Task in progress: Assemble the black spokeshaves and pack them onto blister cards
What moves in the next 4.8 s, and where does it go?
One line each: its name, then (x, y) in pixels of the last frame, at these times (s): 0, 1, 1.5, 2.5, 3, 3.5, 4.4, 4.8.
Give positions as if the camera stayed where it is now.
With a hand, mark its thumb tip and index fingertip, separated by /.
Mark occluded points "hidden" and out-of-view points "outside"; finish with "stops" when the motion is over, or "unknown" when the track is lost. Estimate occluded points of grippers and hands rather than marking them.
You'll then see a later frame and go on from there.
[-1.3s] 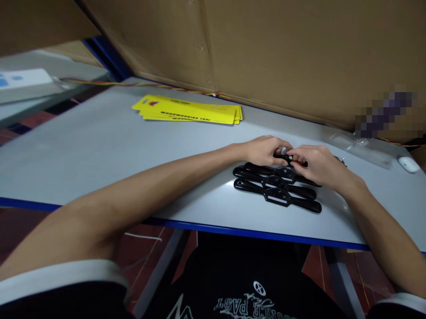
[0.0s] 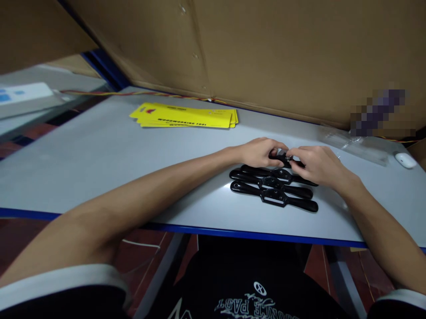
right hand: (295, 161)/(287, 159) (287, 161)/(283, 160) (290, 159)/(288, 160) (289, 156)/(286, 161) (292, 153)/(289, 158) (290, 154)/(287, 159) stops

